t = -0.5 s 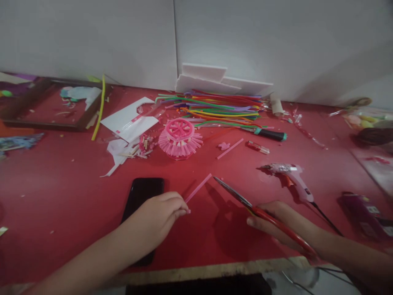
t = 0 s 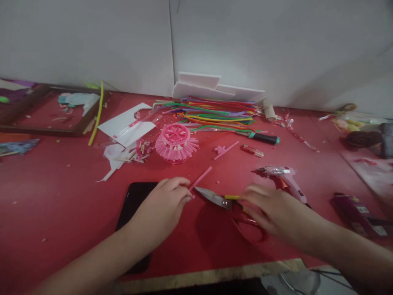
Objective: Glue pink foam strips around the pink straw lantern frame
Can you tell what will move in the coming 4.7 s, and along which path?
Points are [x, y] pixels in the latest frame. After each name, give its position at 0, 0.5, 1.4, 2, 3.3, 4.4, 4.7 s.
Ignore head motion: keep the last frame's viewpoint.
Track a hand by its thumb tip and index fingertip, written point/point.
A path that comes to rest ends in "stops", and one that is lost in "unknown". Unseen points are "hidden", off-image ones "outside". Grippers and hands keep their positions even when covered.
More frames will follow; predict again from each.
long pink foam strip: [200, 178] [206, 170] stops
scissors with red and yellow handles: [237, 207] [227, 204] stops
small pink foam pieces: [220, 150] [215, 157] [206, 172] [205, 182] [205, 184] [203, 183] [203, 179]
left hand: [186, 193]/[190, 200] [208, 175]/[208, 174] [210, 177]/[206, 174] [214, 189]/[202, 179] [211, 183]/[196, 176] [211, 184]/[195, 173] [211, 184]/[196, 176]

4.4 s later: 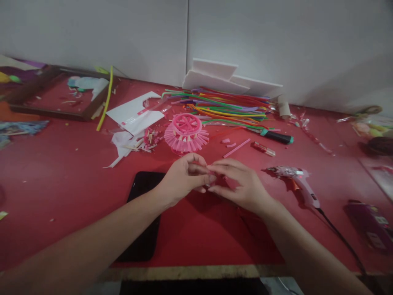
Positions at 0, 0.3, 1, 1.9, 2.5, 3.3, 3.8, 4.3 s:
right hand: [212, 186]/[207, 169] [228, 144]/[229, 142] [224, 143]/[224, 144] [224, 143]/[220, 139] [218, 182]/[214, 169] [218, 184]/[216, 168] [216, 185]/[212, 170] [217, 185]/[214, 166]

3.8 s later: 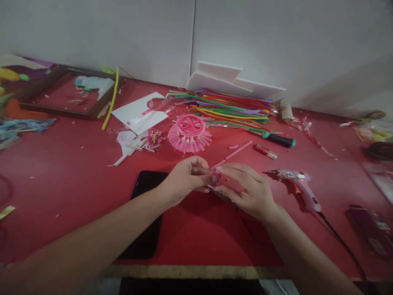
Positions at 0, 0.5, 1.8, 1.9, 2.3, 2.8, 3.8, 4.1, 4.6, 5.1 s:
left hand: [225, 182]/[206, 171] [225, 178]/[206, 172] [220, 173]/[215, 169] [220, 172]/[215, 169] [222, 177]/[217, 172] [220, 179]/[213, 172] [221, 186]/[214, 178] [221, 186]/[214, 179] [221, 187]/[214, 179] [222, 185]/[211, 175]
right hand: [218, 186]/[215, 171] [219, 185]/[217, 167] [219, 180]/[216, 176] [219, 180]/[216, 175] [221, 178]/[218, 180] [223, 165]/[222, 170] [208, 145]/[207, 146] [203, 146]/[205, 148] stops

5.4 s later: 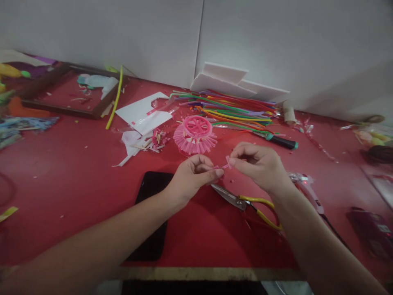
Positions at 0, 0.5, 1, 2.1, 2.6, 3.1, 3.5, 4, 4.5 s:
small pink foam pieces: [219, 169] [223, 176] [225, 185] [226, 190] [225, 189] [225, 186] [220, 175] [223, 177] [228, 180]
left hand: [226, 172]/[210, 169] [233, 183]/[214, 171] [234, 185]/[214, 174] [236, 192]/[215, 180] [237, 189]/[213, 179] [233, 191]/[207, 179] [231, 178]/[210, 170] [233, 182]/[227, 172] [235, 192]/[233, 164]
right hand: [227, 159]/[230, 164] [224, 176]/[230, 175] [228, 193]/[222, 176] [225, 199]/[223, 184] [223, 198]/[221, 183] [224, 197]/[221, 182] [225, 190]/[226, 174] [221, 187]/[227, 186] [230, 187]/[238, 188]

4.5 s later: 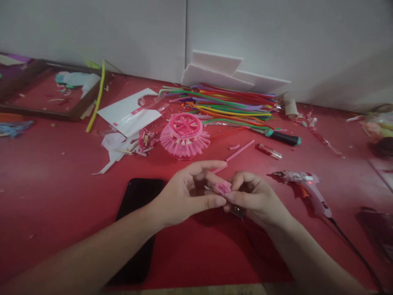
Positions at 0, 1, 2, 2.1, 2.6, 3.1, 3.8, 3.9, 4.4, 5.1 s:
small pink foam pieces: [222, 188] [221, 185] [225, 199] [226, 202] [226, 204] [226, 206] [221, 187] [223, 186] stops
left hand: [229, 204]/[227, 169] [224, 188]/[219, 180] [228, 204]/[226, 190] [230, 209]/[226, 195] [230, 210]/[226, 199] [235, 215]/[227, 205] [225, 195]/[228, 188] [222, 191]/[226, 189] [218, 188]/[226, 186] [227, 189]/[223, 184]
right hand: [224, 197]/[234, 196] [221, 189]/[218, 186] [232, 199]/[236, 194] [233, 203]/[236, 196] [232, 205]/[236, 197] [231, 206]/[237, 198] [225, 189]/[228, 185] [223, 189]/[226, 186] [224, 189]/[225, 186] [227, 187]/[222, 188]

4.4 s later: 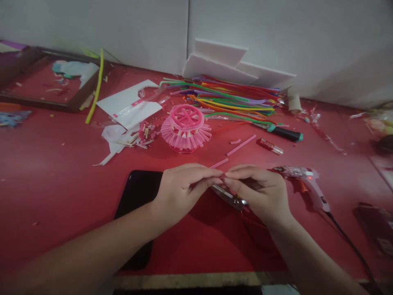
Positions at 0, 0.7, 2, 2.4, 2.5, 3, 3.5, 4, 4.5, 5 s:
small pink foam pieces: [223, 177] [224, 177] [223, 178] [226, 174] [225, 176] [223, 181] [222, 193] [219, 173] [218, 178] [222, 182]
left hand: [219, 180]/[226, 178] [227, 181]/[224, 176] [226, 184]/[222, 176] [221, 179]/[221, 178] [221, 180]/[221, 181] [230, 186]/[222, 182] [231, 201]/[219, 189] [227, 181]/[216, 170] [228, 186]/[209, 175] [228, 185]/[211, 180]
right hand: [224, 181]/[225, 178] [227, 180]/[223, 181] [229, 177]/[224, 180] [228, 179]/[227, 167] [227, 181]/[228, 173] [228, 179]/[222, 181] [226, 192]/[216, 188] [213, 193]/[215, 167] [218, 189]/[210, 175] [219, 187]/[214, 176]

